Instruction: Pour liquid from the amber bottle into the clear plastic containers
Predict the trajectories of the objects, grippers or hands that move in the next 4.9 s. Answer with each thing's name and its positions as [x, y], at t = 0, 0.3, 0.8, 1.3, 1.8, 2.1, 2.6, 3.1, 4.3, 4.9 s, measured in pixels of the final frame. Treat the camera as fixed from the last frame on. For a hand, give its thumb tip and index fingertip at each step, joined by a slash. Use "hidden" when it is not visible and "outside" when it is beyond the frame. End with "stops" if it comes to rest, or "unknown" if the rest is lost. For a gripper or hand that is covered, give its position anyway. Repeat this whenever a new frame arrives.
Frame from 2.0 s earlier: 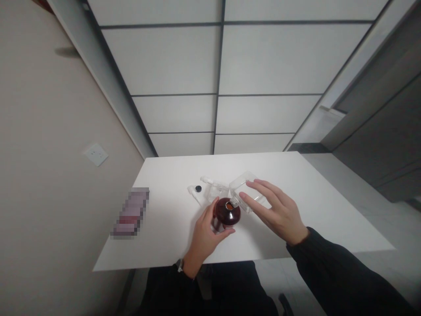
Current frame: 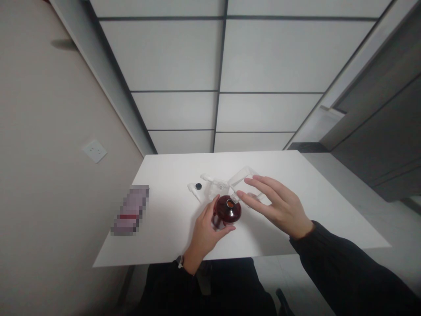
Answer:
clear square plastic bottle: [247, 186] [246, 185] [245, 186] [244, 186] [243, 186] [242, 187] [240, 191] [242, 189] [241, 187] [248, 188]
left hand: [233, 226]/[219, 195] [234, 226]/[219, 195] [234, 226]/[219, 195] [235, 227]/[219, 195] [235, 228]/[220, 195] [236, 229]/[220, 195] [240, 237]/[220, 197] [240, 239]/[220, 198] [234, 228]/[220, 194] [231, 224]/[218, 195]
right hand: [252, 194]/[238, 193] [252, 194]/[237, 195] [252, 194]/[235, 196] [250, 196]/[234, 199] [250, 198]/[233, 200] [251, 199]/[231, 202] [261, 205]/[235, 207] [261, 206]/[235, 208] [252, 197]/[232, 202] [253, 197]/[243, 189]

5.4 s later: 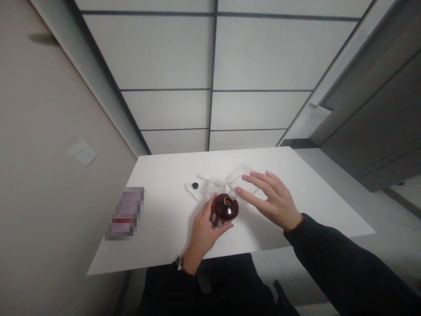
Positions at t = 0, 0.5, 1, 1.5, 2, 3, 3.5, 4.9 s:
clear square plastic bottle: [243, 182] [239, 184] [240, 184] [236, 185] [235, 185] [231, 187] [232, 187] [229, 190]
right hand: [250, 190]/[236, 191] [248, 193]/[234, 196] [249, 191]/[236, 190] [245, 192]/[230, 198] [246, 191]/[228, 200] [246, 193]/[227, 204] [244, 195]/[226, 206] [240, 200]/[226, 214]

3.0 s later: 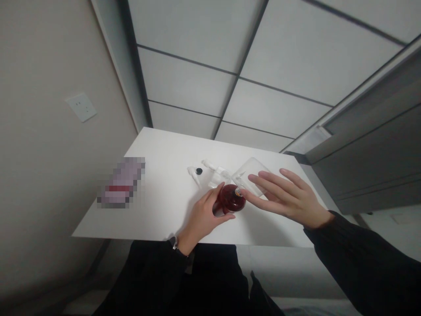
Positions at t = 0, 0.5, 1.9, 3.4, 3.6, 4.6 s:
left hand: [234, 217]/[225, 182] [234, 217]/[225, 182] [233, 217]/[225, 183] [234, 216]/[225, 183] [234, 216]/[226, 182] [222, 215]/[216, 187]
right hand: [262, 187]/[240, 193] [258, 188]/[239, 195] [256, 192]/[238, 202] [258, 190]/[235, 207] [258, 187]/[239, 198] [242, 195]/[263, 176]

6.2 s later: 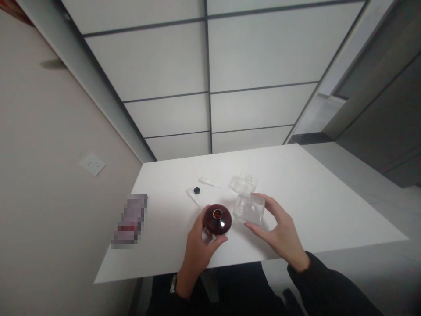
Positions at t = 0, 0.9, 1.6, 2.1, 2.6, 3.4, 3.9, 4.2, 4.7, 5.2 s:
clear square plastic bottle: [249, 210] [249, 198] [246, 193] stops
left hand: [222, 235]/[208, 207] [232, 232]/[214, 200] [236, 230]/[218, 197] stops
right hand: [245, 221]/[252, 197] [248, 206]/[247, 183] [247, 201]/[248, 181] [246, 203]/[247, 185] [247, 201]/[245, 186] [247, 201]/[244, 187] [247, 201]/[244, 187] [247, 201]/[244, 187] stops

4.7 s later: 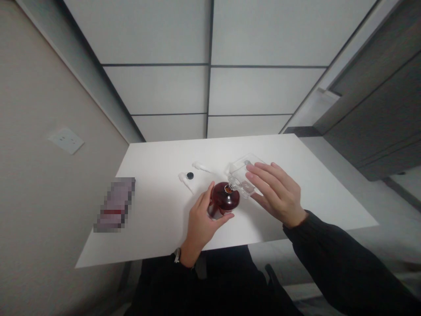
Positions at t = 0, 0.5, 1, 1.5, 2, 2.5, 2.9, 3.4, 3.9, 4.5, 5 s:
right hand: [248, 186]/[245, 175] [249, 186]/[247, 174] [252, 184]/[246, 175] [252, 183]/[245, 176] [252, 183]/[244, 176] [250, 183]/[242, 178] [251, 182]/[242, 179] [249, 183]/[240, 178] [251, 182]/[236, 182] [250, 182]/[235, 183] [249, 182]/[233, 184]

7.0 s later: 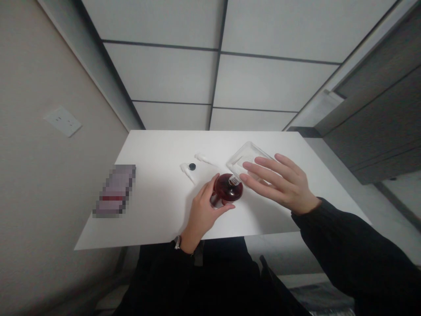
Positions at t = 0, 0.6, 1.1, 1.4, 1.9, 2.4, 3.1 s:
left hand: [234, 206]/[219, 174] [235, 206]/[219, 174] [234, 206]/[219, 174] [234, 206]/[219, 174] [234, 206]/[219, 174] [234, 206]/[219, 174] [217, 184]/[214, 156]
right hand: [251, 174]/[239, 179] [251, 175]/[237, 180] [252, 177]/[233, 183] [249, 177]/[235, 185] [245, 178]/[234, 186] [247, 178]/[228, 193] [245, 177]/[232, 190]

